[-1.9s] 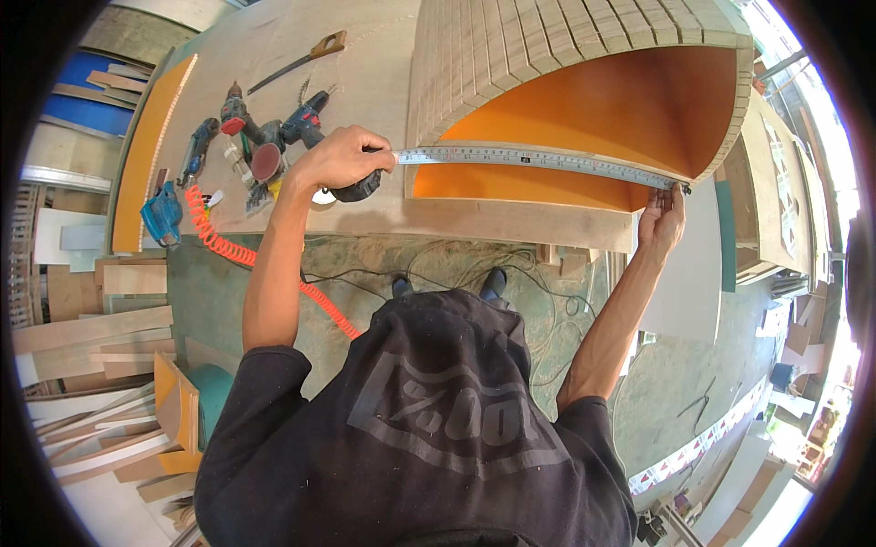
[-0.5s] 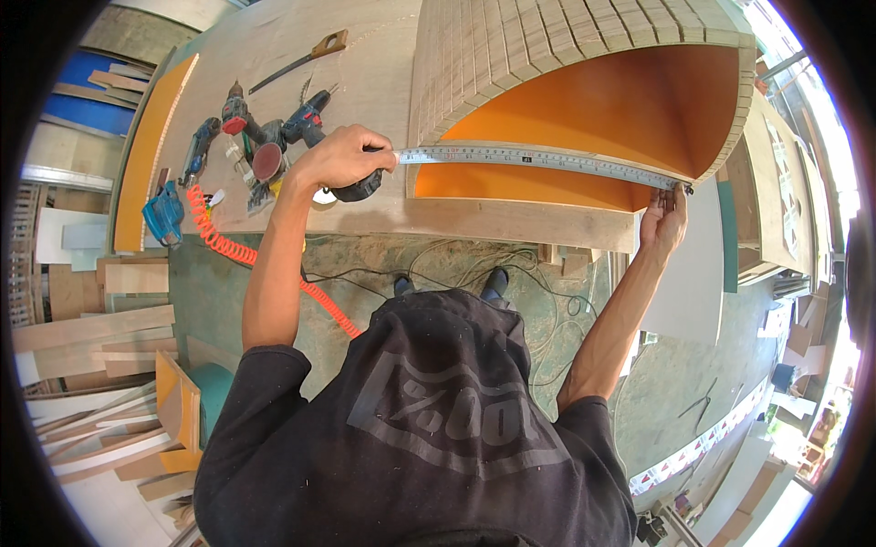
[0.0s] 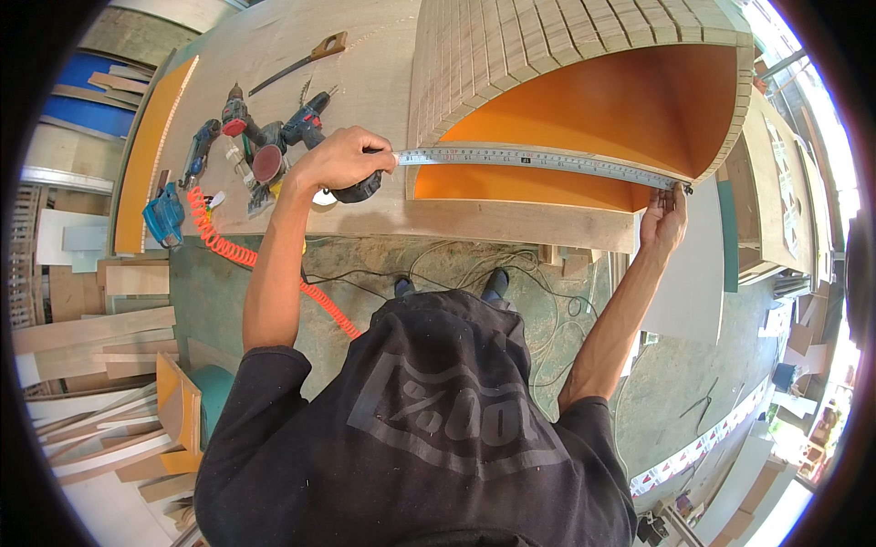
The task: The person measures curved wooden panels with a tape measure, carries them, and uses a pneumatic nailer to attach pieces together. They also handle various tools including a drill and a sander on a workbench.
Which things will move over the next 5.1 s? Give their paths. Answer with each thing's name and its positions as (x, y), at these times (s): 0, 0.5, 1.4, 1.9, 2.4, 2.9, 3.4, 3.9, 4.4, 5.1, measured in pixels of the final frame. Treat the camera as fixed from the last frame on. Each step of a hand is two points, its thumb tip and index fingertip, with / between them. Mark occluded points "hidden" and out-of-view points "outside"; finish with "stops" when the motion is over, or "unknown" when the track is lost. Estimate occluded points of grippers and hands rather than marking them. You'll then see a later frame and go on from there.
black tape measure: (357, 187) (357, 187) (357, 187) (358, 187) (358, 186) (363, 190) (371, 189) stops
left hand: (389, 163)/(381, 169) (391, 163)/(382, 167) (391, 163)/(383, 166) (390, 163)/(383, 167) (390, 163)/(382, 168) (395, 163)/(386, 167) (404, 161)/(392, 162) (405, 160)/(390, 161) (408, 158)/(396, 160) (409, 157)/(397, 158)

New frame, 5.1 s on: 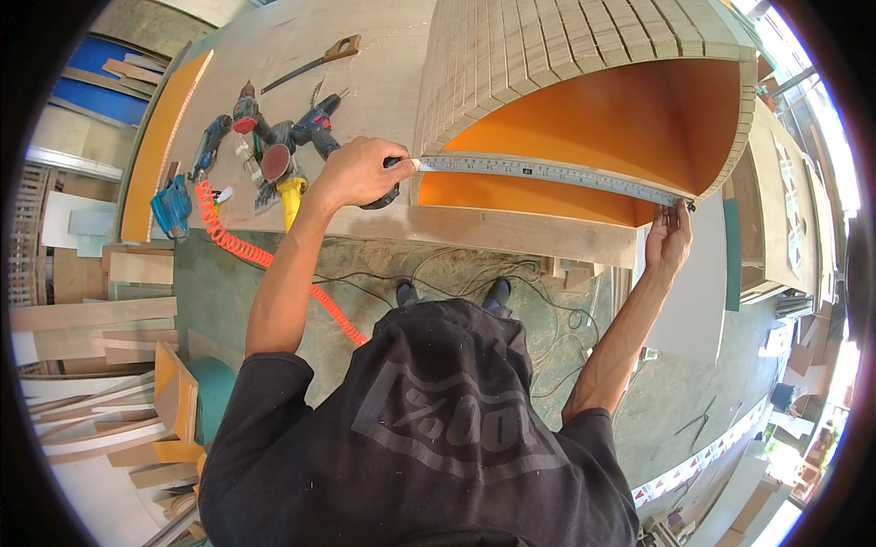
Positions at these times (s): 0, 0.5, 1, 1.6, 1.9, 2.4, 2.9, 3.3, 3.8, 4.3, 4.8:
black tape measure: (382, 193) (381, 193) (384, 194) (385, 198) (387, 253) (443, 338) (408, 382) (331, 448) (311, 467) (235, 470) (210, 463)
left hand: (414, 165)/(403, 165) (414, 166)/(396, 167) (415, 165)/(397, 168) (414, 175)/(403, 178) (418, 236)/(413, 236) (435, 345)/(431, 350) (388, 368)/(397, 361) (320, 448)/(321, 437) (325, 460)/(326, 464) (237, 473)/(238, 465) (226, 491)/(229, 484)
right hand: (684, 203)/(677, 194) (684, 204)/(677, 195) (684, 204)/(678, 195) (684, 207)/(677, 198) (659, 230)/(651, 219) (503, 281)/(499, 288) (386, 342)/(386, 337) (317, 451)/(318, 449) (300, 480)/(308, 475) (232, 473)/(238, 468) (206, 460)/(211, 462)

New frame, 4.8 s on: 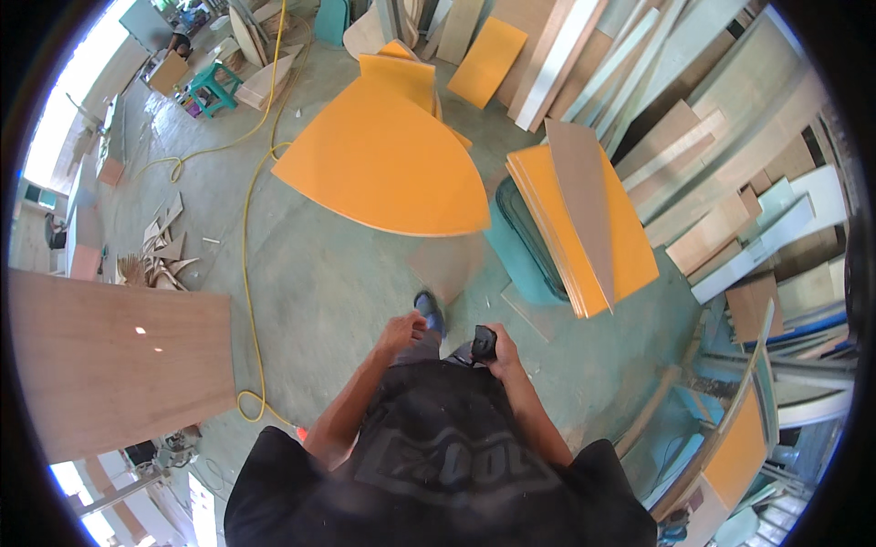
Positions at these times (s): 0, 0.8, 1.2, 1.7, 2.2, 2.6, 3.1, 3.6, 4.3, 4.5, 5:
black tape measure: (483, 343) (430, 180) (404, 161) (399, 164) (402, 157) stops
left hand: (414, 311)/(425, 322) (355, 237)/(358, 246) (366, 131)/(355, 126) (370, 134)/(358, 125) unknown
right hand: (490, 324)/(481, 329) (418, 182)/(434, 184) (398, 171)/(409, 160) (390, 175)/(402, 163) (450, 138)/(458, 139) (470, 152)/(471, 157) (471, 154)/(476, 160) (469, 154)/(478, 164) (471, 156)/(479, 164) (473, 156)/(480, 164) (474, 142)/(481, 142)

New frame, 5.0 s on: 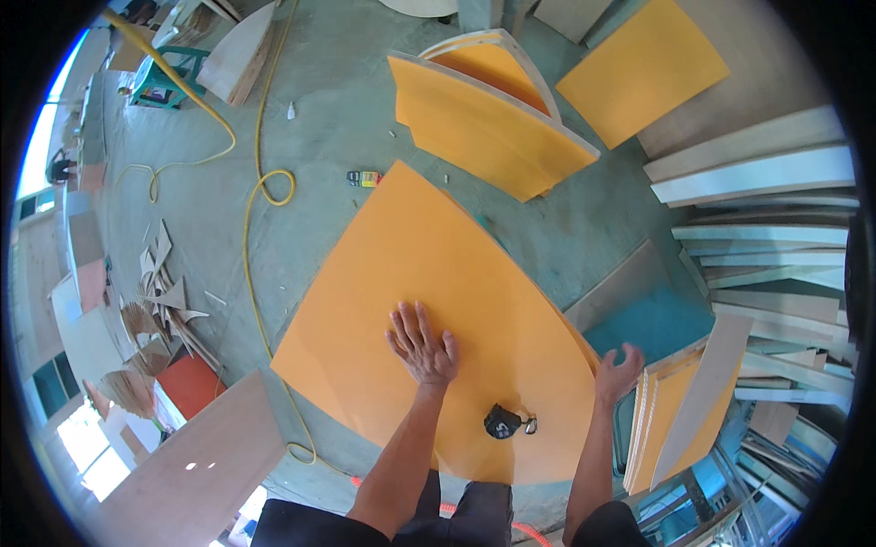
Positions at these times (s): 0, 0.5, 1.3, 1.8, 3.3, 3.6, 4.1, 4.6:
orange rectangular wooden panel: hidden hidden (481, 107) (463, 109) stops
orange notched wooden panel: (486, 133) (478, 130) (479, 149) (457, 149) (460, 150) (464, 149) (460, 149) (469, 145)
right hand: (615, 347)/(624, 343) (528, 140)/(546, 115) (554, 139)/(565, 141) (532, 143)/(547, 145) (542, 150)/(550, 145) (535, 156)/(549, 144) (549, 150)/(552, 148) (523, 141)/(523, 135)

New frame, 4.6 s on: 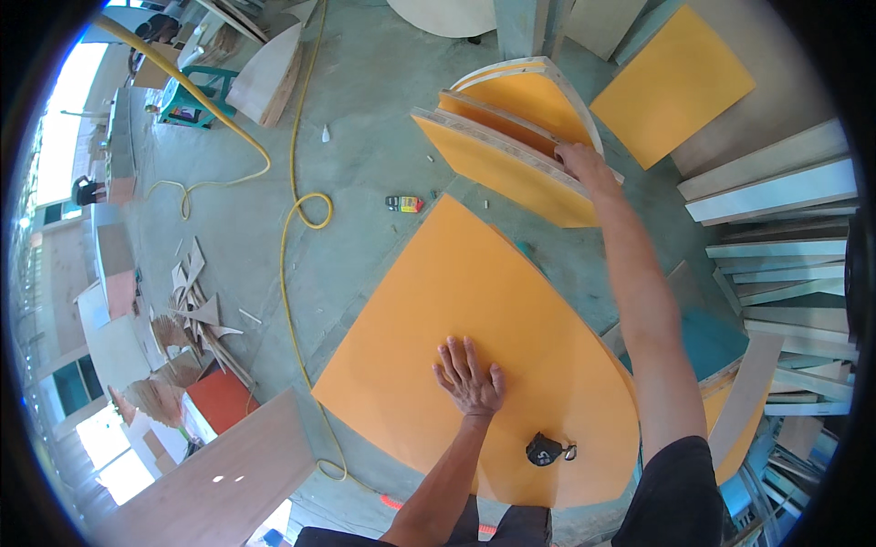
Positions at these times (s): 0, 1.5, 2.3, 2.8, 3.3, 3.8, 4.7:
black tape measure: (543, 450) (543, 450) (543, 450) (543, 450) (543, 450) (543, 450) (512, 481)
orange rectangular wooden panel: (504, 144) (818, 254) (738, 471) (715, 504) (431, 423) (438, 398) (453, 398)
orange notched wooden panel: (509, 172) (493, 211) (538, 187) (555, 289) stops
left hand: (493, 365)/(464, 341) (455, 176)/(407, 163) (503, 157)/(482, 125) (560, 453)/(564, 452) (299, 368)/(311, 385) (323, 350)/(334, 360) (485, 463)/(489, 454)

